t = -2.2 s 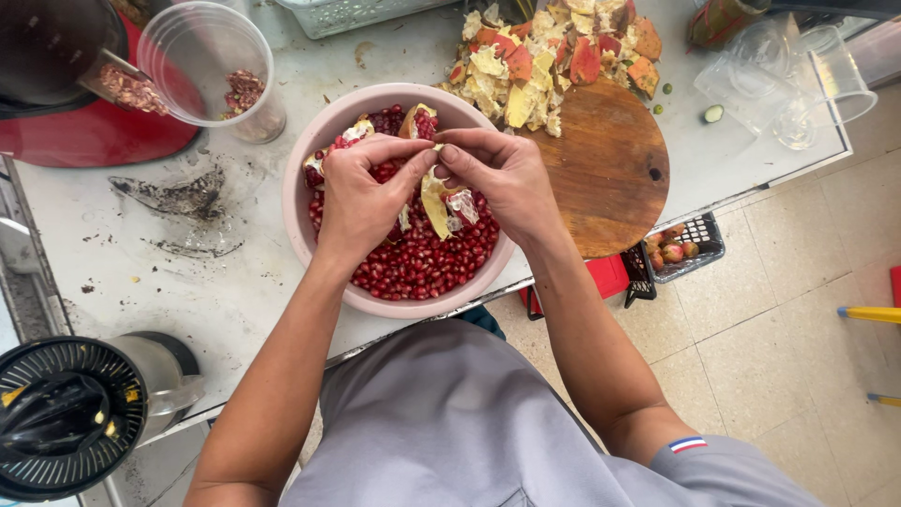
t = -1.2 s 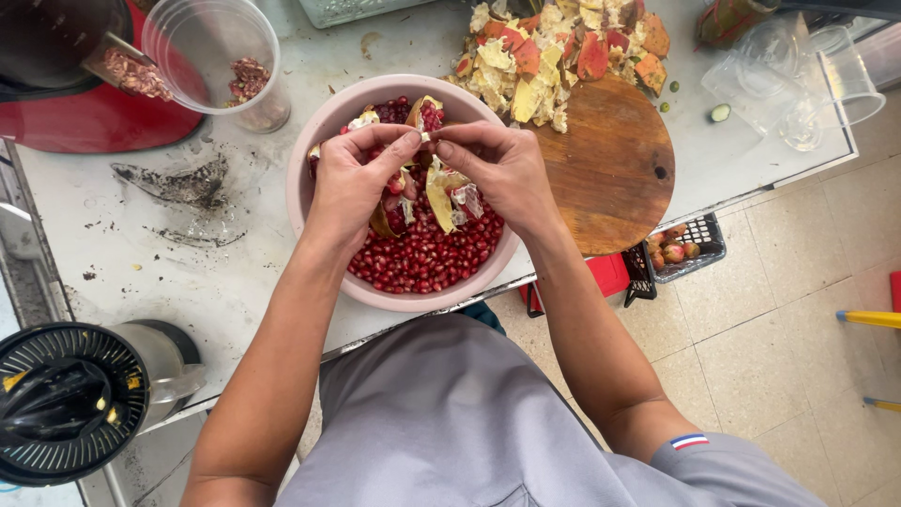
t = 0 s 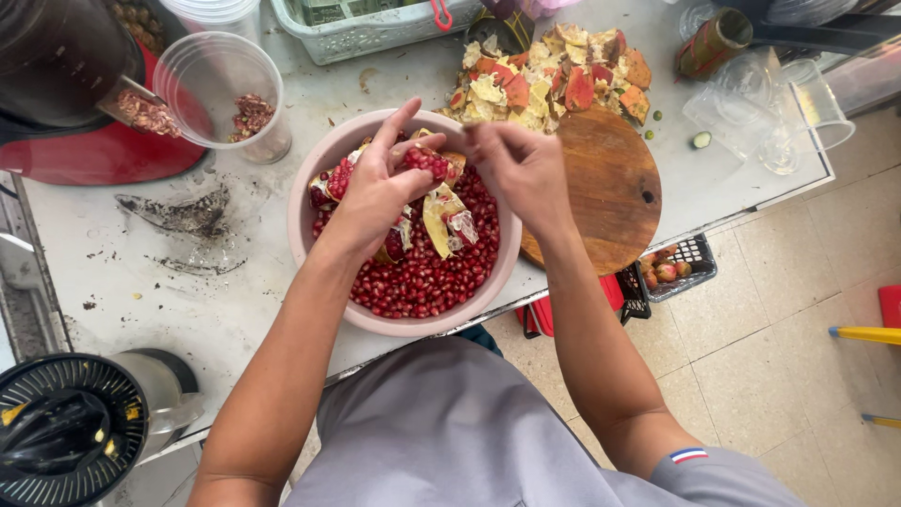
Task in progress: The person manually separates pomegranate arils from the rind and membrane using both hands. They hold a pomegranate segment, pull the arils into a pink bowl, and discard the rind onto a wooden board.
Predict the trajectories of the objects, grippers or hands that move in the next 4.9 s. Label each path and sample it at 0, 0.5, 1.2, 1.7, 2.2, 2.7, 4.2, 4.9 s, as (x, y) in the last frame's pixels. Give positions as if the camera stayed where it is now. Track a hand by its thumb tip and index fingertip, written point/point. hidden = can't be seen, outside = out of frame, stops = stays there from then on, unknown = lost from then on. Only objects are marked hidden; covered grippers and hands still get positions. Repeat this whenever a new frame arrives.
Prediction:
small pomegranate chunk with yellow pith: (425, 163) (425, 153) (424, 168) (406, 177) (414, 164) (405, 164) (394, 179) (412, 168)
left hand: (428, 173)/(415, 102) (427, 174)/(422, 127) (427, 176)/(430, 132) (394, 160)/(405, 148) (416, 181)/(414, 146) (404, 180)/(409, 137) (386, 177)/(390, 149) (411, 178)/(408, 142)
right hand: (478, 133)/(466, 128) (453, 153)/(443, 149) (442, 153)/(435, 159) (440, 163)/(428, 145) (437, 163)/(427, 149) (453, 159)/(430, 148) (438, 167)/(418, 156) (434, 167)/(426, 151)

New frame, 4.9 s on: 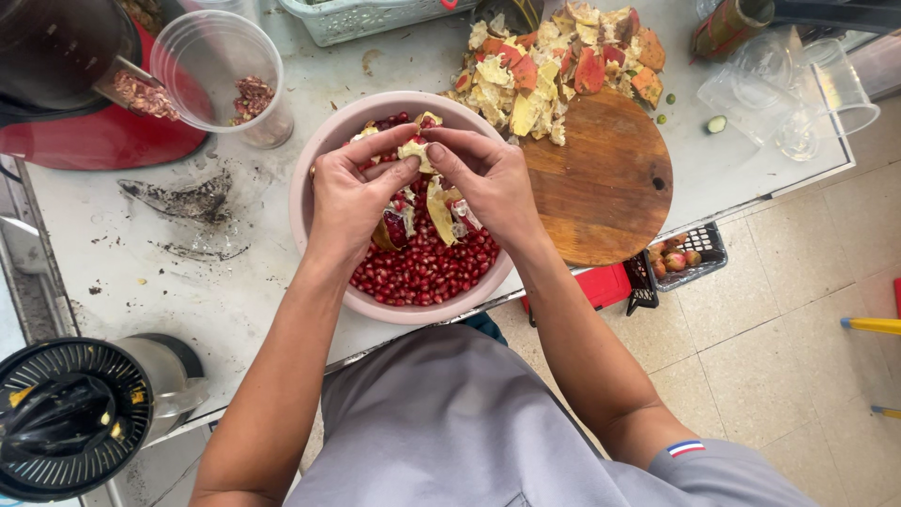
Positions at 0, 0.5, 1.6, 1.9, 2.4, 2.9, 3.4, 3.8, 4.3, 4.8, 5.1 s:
small pomegranate chunk with yellow pith: (415, 154) (416, 153) (422, 146) (419, 154) (420, 161) (399, 156) (393, 136) (359, 188) hidden hidden hidden
left hand: (414, 163)/(411, 126) (399, 154)/(409, 132) (410, 154)/(418, 142) (412, 161)/(416, 152) (413, 169)/(419, 160) (389, 161)/(394, 151) (373, 144)/(389, 134) (367, 123)/(384, 146) (418, 157)/(423, 164) (391, 129)/(395, 134) (406, 138)/(409, 143)
right hand: (437, 153)/(429, 136) (444, 150)/(434, 125) (445, 138)/(427, 136) (433, 154)/(425, 140) (433, 148)/(419, 157) (450, 175)/(421, 129) (442, 165)/(425, 125) (445, 175)/(426, 124) (435, 171)/(438, 94) (439, 145)/(431, 125) (455, 145)/(442, 126)

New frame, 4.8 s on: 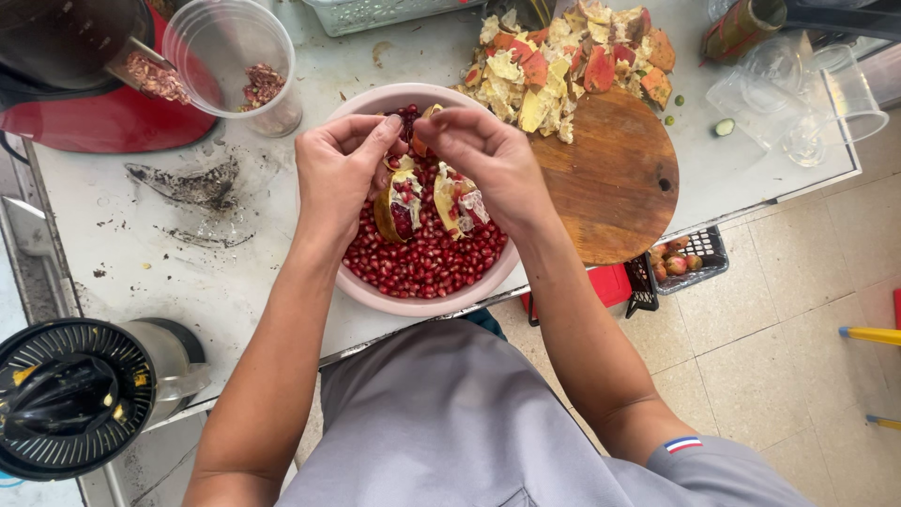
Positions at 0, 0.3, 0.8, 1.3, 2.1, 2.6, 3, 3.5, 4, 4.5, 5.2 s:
large pomegranate segment with yellow rind: (455, 201) (455, 201) (455, 201) (455, 201) (455, 201) (482, 207) (475, 173) (467, 160) (472, 146) (473, 124) (486, 129)
left hand: (396, 122)/(400, 126) (410, 131)/(414, 136) (442, 134)/(431, 131) (495, 86)/(494, 100) (517, 101)/(522, 73) (504, 93)/(515, 35) (472, 168)/(478, 138) (460, 147)/(470, 137) (464, 161)/(476, 114) (460, 128)/(460, 111) (463, 149)/(454, 106)
right hand: (444, 139)/(436, 118) (459, 139)/(447, 119) (515, 127)/(504, 110) (550, 127)/(537, 113) (557, 105)/(559, 68) (482, 199)/(484, 166) (492, 158)/(486, 138) (490, 131)/(475, 150) (495, 131)/(481, 137) (530, 111)/(505, 107) (479, 137)/(479, 112)

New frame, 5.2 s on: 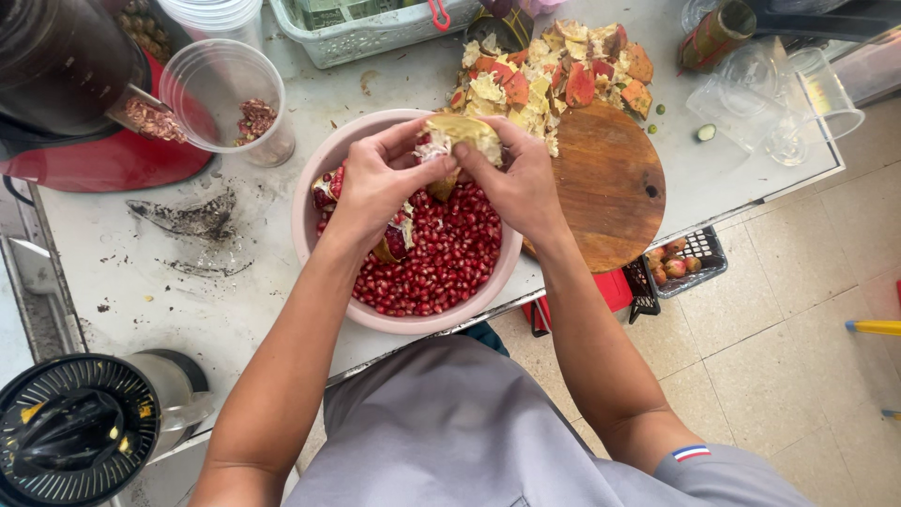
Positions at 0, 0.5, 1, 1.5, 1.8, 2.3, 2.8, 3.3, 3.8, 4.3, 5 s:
large pomegranate segment with yellow rind: (462, 138) (503, 119) (531, 74) stops
red pomegranate aril cluster: (429, 149) (435, 158) (439, 137) (434, 125) (435, 130) (425, 140) (435, 150) (438, 148) (432, 137) (437, 144) (430, 161)
left hand: (444, 158)/(435, 118) (430, 174)/(441, 130) (422, 147)/(435, 113) (428, 142)/(417, 110) (435, 151)/(423, 108) (422, 144)/(425, 108) (436, 160)/(433, 118) (444, 168)/(439, 114) (429, 155)/(433, 104) (439, 162)/(440, 115) (437, 182)/(439, 141)
right hand: (457, 146)/(457, 122) (501, 134)/(497, 113) (470, 146)/(464, 126) (451, 150)/(458, 133) (458, 142)/(457, 136) (482, 134)/(469, 123) (457, 148)/(452, 130) (453, 150)/(458, 135) (491, 140)/(474, 130) (498, 130)/(494, 126) (450, 153)/(443, 143)

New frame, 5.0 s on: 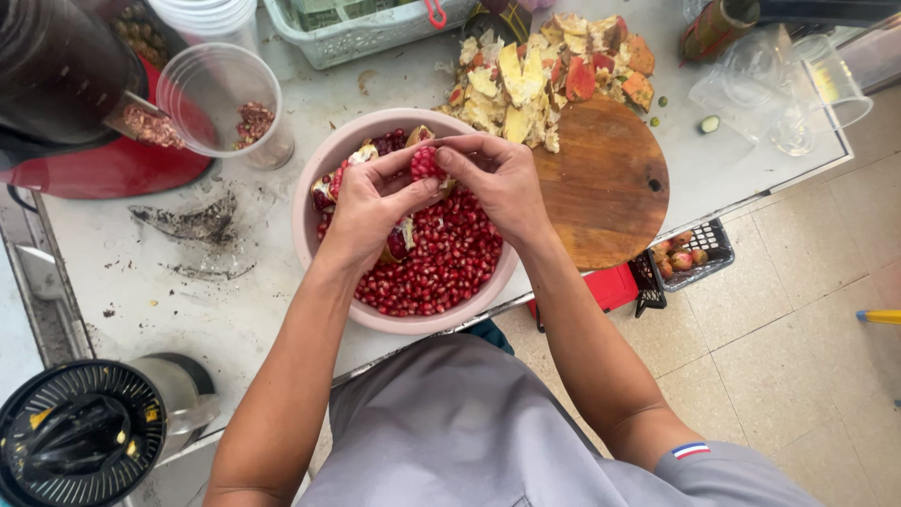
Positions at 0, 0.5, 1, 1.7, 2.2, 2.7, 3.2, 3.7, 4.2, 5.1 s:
red pomegranate aril cluster: (425, 163) (418, 174) (431, 169) (430, 174) (432, 175) (429, 180) (424, 172) (423, 168) (406, 166) (402, 172)
left hand: (432, 184)/(434, 144) (427, 184)/(430, 160) (421, 174)/(430, 155) (425, 188)/(431, 157) (425, 184)/(429, 148) (426, 187)/(429, 153) (416, 180)/(418, 145) (411, 177)/(413, 143) (395, 162)/(405, 138) (448, 165)/(451, 153)
right hand: (445, 156)/(437, 145) (436, 171)/(428, 152) (457, 150)/(436, 145) (457, 158)/(441, 153) (453, 164)/(440, 167) (442, 170)/(435, 175) (452, 164)/(438, 166) (462, 156)/(437, 152) (447, 170)/(441, 157) (465, 160)/(455, 155)

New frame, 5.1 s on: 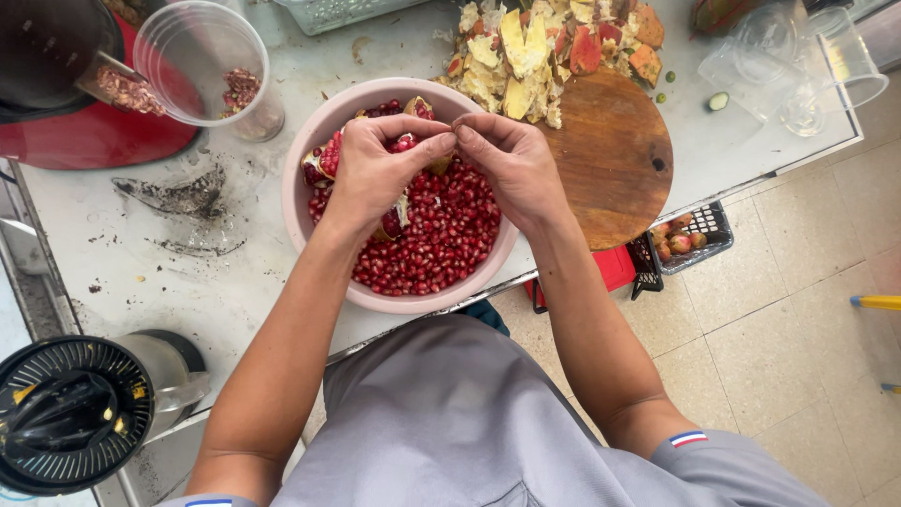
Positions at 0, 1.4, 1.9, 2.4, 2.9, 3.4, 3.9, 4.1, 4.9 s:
red pomegranate aril cluster: (403, 144) hidden (395, 133) (396, 132) (397, 130) (395, 122) (430, 122) (438, 125) (429, 134)
left hand: (452, 137)/(455, 124) (427, 179)/(410, 161) (416, 150)/(414, 135) (403, 171)/(400, 152) (427, 144)/(425, 131) (387, 74)/(422, 85) (433, 145)/(424, 56) (444, 145)/(433, 82) (425, 151)/(428, 110)
right hand: (469, 133)/(459, 127) (545, 91)/(538, 63) (457, 155)/(453, 137) (432, 160)/(428, 145) (443, 128)/(437, 131) (525, 91)/(529, 71) (466, 124)/(460, 95) (451, 128)/(449, 97) (454, 135)/(454, 118)

